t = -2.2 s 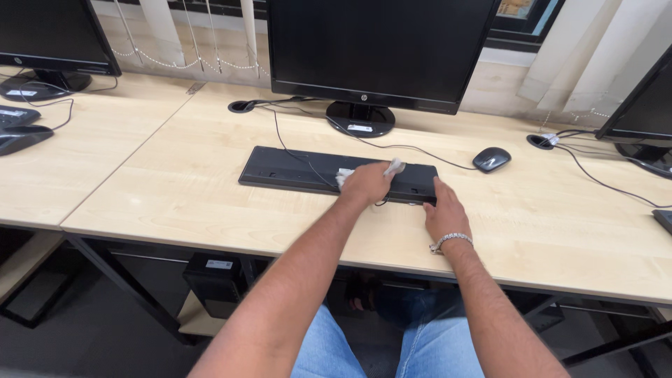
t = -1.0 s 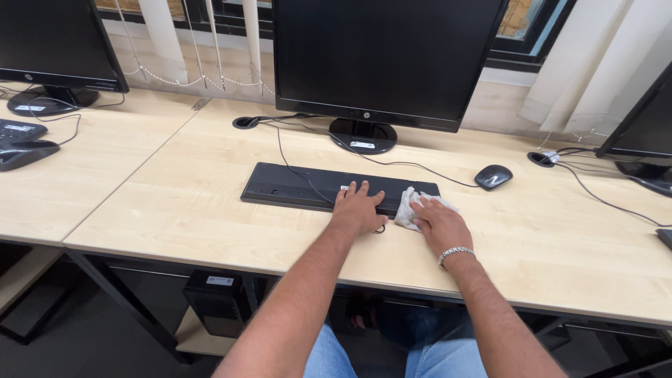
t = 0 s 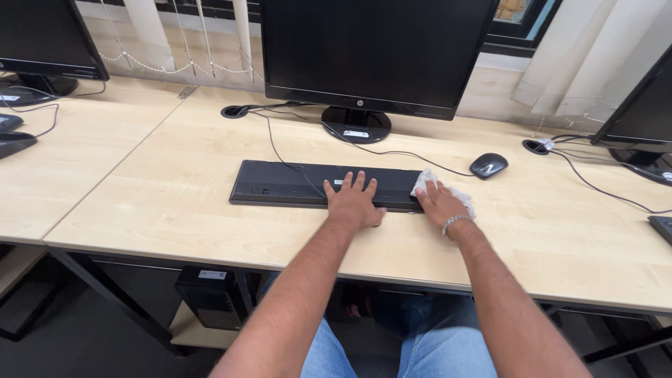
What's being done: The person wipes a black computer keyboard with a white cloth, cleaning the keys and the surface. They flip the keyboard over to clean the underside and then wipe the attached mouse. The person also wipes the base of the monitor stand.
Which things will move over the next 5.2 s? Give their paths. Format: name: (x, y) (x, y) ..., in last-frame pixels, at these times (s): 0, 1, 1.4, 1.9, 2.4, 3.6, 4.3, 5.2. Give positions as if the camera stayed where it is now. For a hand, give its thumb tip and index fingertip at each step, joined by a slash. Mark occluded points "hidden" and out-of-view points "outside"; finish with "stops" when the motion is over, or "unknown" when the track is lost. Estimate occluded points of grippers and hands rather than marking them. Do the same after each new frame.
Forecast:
black keyboard: (333, 186) (341, 179) (343, 186) (345, 184) (351, 182) (356, 184) (360, 183) (372, 185)
white cloth: (440, 194) (421, 182) (433, 184) (390, 176) (424, 176) (438, 184) (403, 177) (414, 176)
left hand: (383, 212)/(374, 180) (389, 208)/(374, 176) (332, 196)/(288, 167) (326, 196)/(283, 167) (331, 199)/(282, 162) (323, 204)/(282, 164) (323, 203)/(279, 168) (326, 206)/(279, 172)
right hand: (417, 189)/(428, 178) (390, 184)/(403, 169) (397, 183)/(421, 172) (357, 179)/(368, 164) (381, 174)/(405, 161) (404, 187)/(420, 172) (373, 180)/(381, 165) (386, 176)/(393, 163)

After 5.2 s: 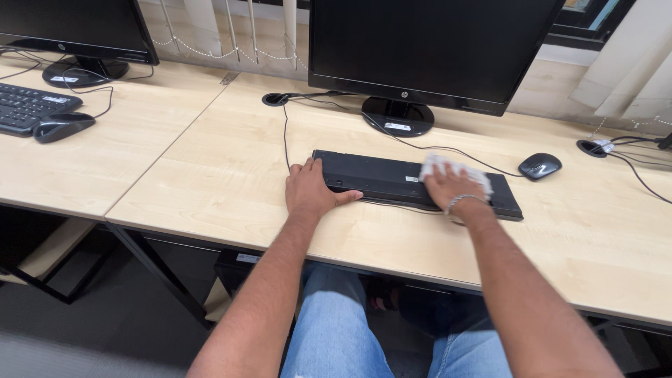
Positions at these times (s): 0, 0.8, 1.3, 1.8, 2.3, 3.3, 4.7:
white cloth: (455, 176) (443, 176) (405, 168) (369, 156) (352, 152) (414, 161) (461, 188)
left hand: (364, 203)/(317, 166) (364, 202)/(315, 161) (359, 202)/(314, 147) (362, 196)/(316, 146) (361, 191)/(320, 146) (361, 197)/(326, 153) (367, 207)/(361, 173)
right hand: (425, 175)/(432, 161) (413, 177)/(427, 162) (386, 164)/(392, 163) (359, 158)/(358, 151) (336, 154)/(335, 148) (392, 160)/(400, 153) (427, 224)/(444, 183)

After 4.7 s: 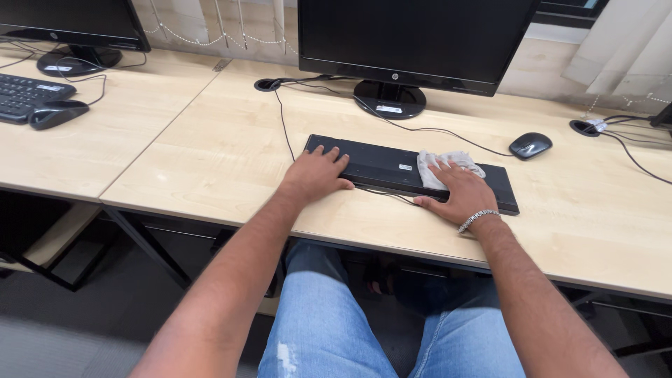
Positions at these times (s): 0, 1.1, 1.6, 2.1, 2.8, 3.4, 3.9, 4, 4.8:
black keyboard: (405, 173) (405, 173) (409, 165) (399, 183) (394, 186) (395, 186) (395, 180) stops
white cloth: (446, 168) (447, 174) (454, 141) (439, 149) (432, 154) (439, 150) (440, 147) (436, 153) (447, 172)
left hand: (354, 187)/(348, 155) (371, 187)/(372, 164) (377, 135)/(369, 132) (372, 139)/(360, 147) (383, 150)/(384, 141) (406, 160)/(400, 121) (408, 156)/(402, 123) (410, 157)/(401, 136) (409, 214)/(404, 167)
right hand: (413, 204)/(431, 163) (418, 202)/(435, 172) (433, 149)/(460, 151) (420, 149)/(441, 161) (422, 150)/(428, 159) (442, 137)/(446, 143) (448, 158)/(442, 135) (449, 165)/(434, 136) (418, 208)/(430, 170)

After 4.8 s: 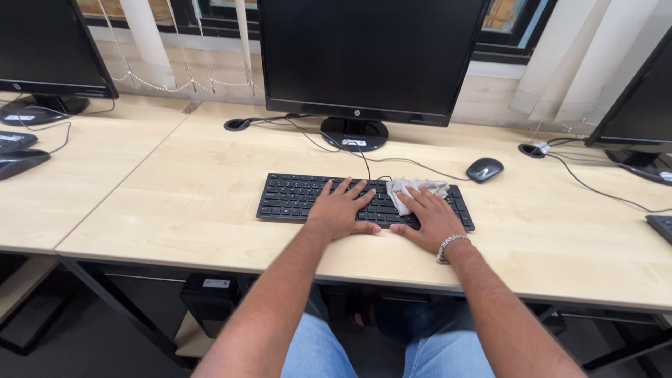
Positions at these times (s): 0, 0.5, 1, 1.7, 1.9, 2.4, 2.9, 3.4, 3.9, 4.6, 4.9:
white cloth: (414, 193) (416, 187) (421, 182) (419, 163) (417, 176) (403, 193) (416, 190) (431, 196) (503, 173) (484, 176) (488, 181)
left hand: (381, 235)/(374, 191) (387, 212)/(374, 184) (411, 199)/(406, 176) (399, 153)/(402, 146) (393, 148)/(394, 138) (402, 183)/(382, 164) (413, 178)/(411, 166) (419, 182)/(420, 170) (441, 200)/(441, 174) (455, 221)/(448, 193) (462, 204)/(447, 190)
right hand: (390, 229)/(398, 192) (405, 212)/(412, 189) (417, 206)/(419, 183) (419, 205)/(442, 180) (423, 211)/(447, 175) (428, 205)/(424, 190) (440, 189)/(443, 182) (438, 194)/(438, 187) (505, 188)/(500, 171) (484, 200)/(468, 186) (483, 198)/(479, 189)

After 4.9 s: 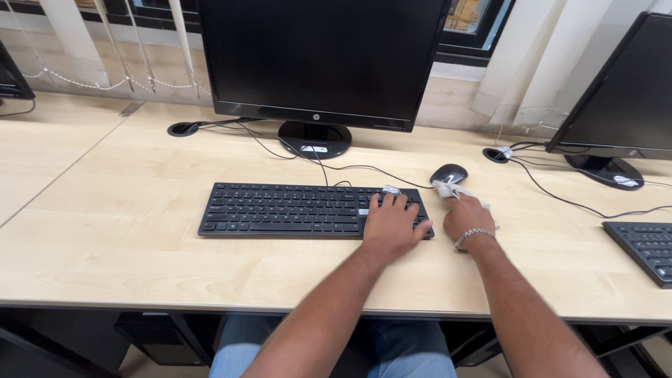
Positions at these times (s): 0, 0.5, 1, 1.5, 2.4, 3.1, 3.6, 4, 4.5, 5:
white cloth: (457, 196) (470, 214) (472, 206) (467, 208) (477, 222) (430, 227) (420, 232) (417, 225) stops
black wired mouse: (448, 175) (448, 175) (444, 188) (445, 178) (449, 228) (423, 234) (413, 239) (416, 241) (415, 241) (413, 235)
left hand: (430, 225)/(414, 207) (449, 205)/(428, 200) (421, 196)/(428, 195) (425, 178)/(430, 169) (426, 220)/(402, 200) (413, 222)/(429, 213) (396, 217)/(427, 219) (400, 216)/(431, 218) (402, 220)/(433, 225) (409, 223)/(428, 221)
right hand: (451, 214)/(447, 205) (447, 226)/(449, 219) (445, 225)/(461, 205) (445, 227)/(460, 203) (433, 241)/(468, 208) (422, 251)/(427, 225) (411, 246)/(418, 229) (413, 241)/(419, 219) (412, 246)/(415, 223) (406, 242)/(417, 214)

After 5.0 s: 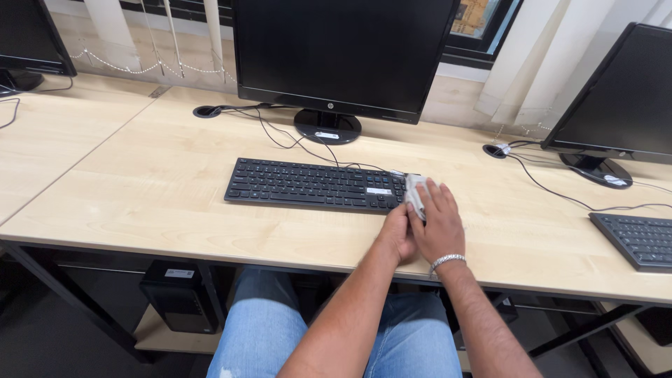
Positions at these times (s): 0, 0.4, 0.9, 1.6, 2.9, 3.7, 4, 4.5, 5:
white cloth: (417, 194) (419, 199) (412, 210) (411, 205) (410, 210) (413, 198) (409, 213) (408, 213) (421, 219)
black wired mouse: (416, 212) (415, 215) (409, 215) (408, 209) (404, 198) (406, 209) (402, 196) (402, 196) (409, 199)
left hand: (413, 197)/(430, 196) (408, 197)/(428, 197) (389, 193)/(418, 192) (393, 183)/(414, 185) (383, 184)/(417, 191) (395, 194)/(423, 197) (381, 184)/(419, 189) (385, 187)/(418, 192) (395, 185)/(418, 194)
right hand: (411, 207)/(421, 185) (413, 211)/(420, 192) (409, 226)/(412, 203) (411, 225)/(416, 192) (406, 225)/(412, 202) (406, 211)/(419, 187) (402, 224)/(407, 197) (413, 228)/(413, 198) (427, 237)/(415, 205)

